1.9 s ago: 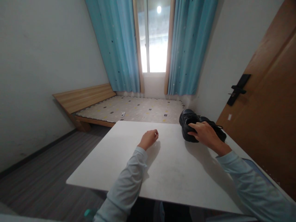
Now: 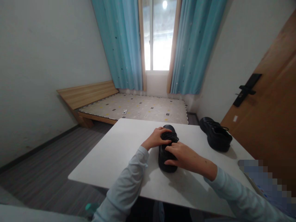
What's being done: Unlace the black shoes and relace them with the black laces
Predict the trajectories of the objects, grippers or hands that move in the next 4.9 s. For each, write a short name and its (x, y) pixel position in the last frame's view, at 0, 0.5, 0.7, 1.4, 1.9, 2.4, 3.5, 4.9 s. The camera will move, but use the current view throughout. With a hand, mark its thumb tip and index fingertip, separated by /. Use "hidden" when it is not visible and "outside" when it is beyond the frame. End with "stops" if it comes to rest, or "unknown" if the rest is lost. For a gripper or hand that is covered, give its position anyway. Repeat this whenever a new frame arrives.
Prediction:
black shoelace: (172, 136) (173, 136) (174, 136) (174, 136) (174, 136) (174, 134) (178, 131) (172, 135)
left hand: (171, 142)/(172, 132) (171, 142)/(172, 132) (171, 142)/(172, 132) (172, 141)/(172, 132) (173, 141)/(174, 133) (173, 141)/(174, 134) (174, 141)/(174, 135) (158, 123)/(156, 122)
right hand: (166, 163)/(167, 155) (176, 136)/(177, 136) (182, 128)/(183, 130) (178, 131)/(179, 131) (174, 134)/(176, 137) (174, 131)/(178, 133) (194, 115)/(194, 120) (188, 127)/(188, 127)

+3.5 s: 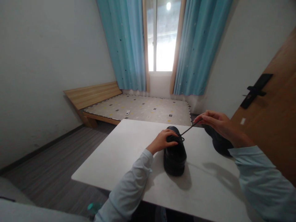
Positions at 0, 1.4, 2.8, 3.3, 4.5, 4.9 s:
black shoelace: (184, 133) (177, 137) (175, 137) stops
left hand: (178, 144)/(178, 137) (162, 124)/(160, 124) (175, 141)/(174, 138) stops
right hand: (201, 117)/(200, 122) (193, 129)/(193, 130) (180, 140)/(174, 139) (179, 140)/(173, 139) stops

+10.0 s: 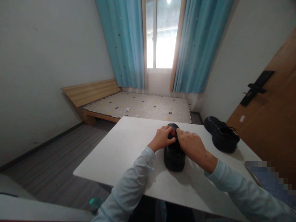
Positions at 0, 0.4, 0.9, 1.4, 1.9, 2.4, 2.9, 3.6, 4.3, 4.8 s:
left hand: (175, 138)/(173, 136) (175, 138)/(173, 136) (175, 138)/(173, 135) (175, 138)/(174, 135) (175, 138)/(174, 135) (174, 138)/(175, 135) (178, 137)/(176, 135) (173, 129)/(170, 126) (159, 120)/(157, 115) (167, 124)/(166, 123)
right hand: (180, 137)/(178, 134) (180, 137)/(178, 135) (180, 137)/(176, 133) (178, 134)/(177, 133) (178, 130)/(178, 131) (178, 126)/(180, 128) (181, 125)/(182, 128) (186, 123)/(185, 122) (188, 129)/(189, 132) (186, 129)/(188, 131)

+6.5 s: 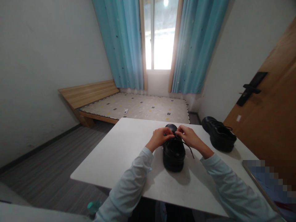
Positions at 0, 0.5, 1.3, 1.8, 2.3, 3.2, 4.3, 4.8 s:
black shoelace: (177, 137) (178, 136) (178, 136) (179, 135) (179, 131) (177, 130) (177, 139) (171, 138)
left hand: (174, 136)/(172, 135) (174, 136)/(173, 134) (173, 136)/(173, 134) (174, 137)/(173, 135) (173, 137)/(173, 135) (174, 138)/(173, 134) (175, 142)/(174, 134) (175, 137)/(172, 136)
right hand: (176, 132)/(178, 134) (174, 131)/(176, 133) (178, 134)/(179, 130) (180, 130)/(182, 127) (185, 128)/(186, 123) (180, 127)/(179, 118) (184, 130)/(182, 129) (176, 145)/(173, 131)

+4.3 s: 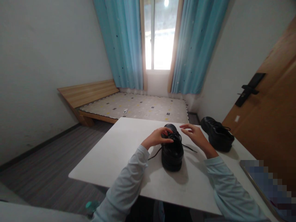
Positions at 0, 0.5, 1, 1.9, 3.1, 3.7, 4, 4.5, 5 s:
black shoelace: (175, 138) (169, 137) (170, 137) (169, 137) (168, 135) (169, 135) (169, 133) (168, 132) (169, 131)
left hand: (173, 141)/(172, 134) (172, 136)/(170, 135) (172, 134)/(171, 135) (173, 133)/(171, 135) (170, 133)/(167, 131) (167, 135)/(167, 132) (164, 129)/(163, 126) (164, 124)/(162, 122) (165, 124)/(163, 122)
right hand: (182, 130)/(180, 128) (174, 144)/(171, 130) stops

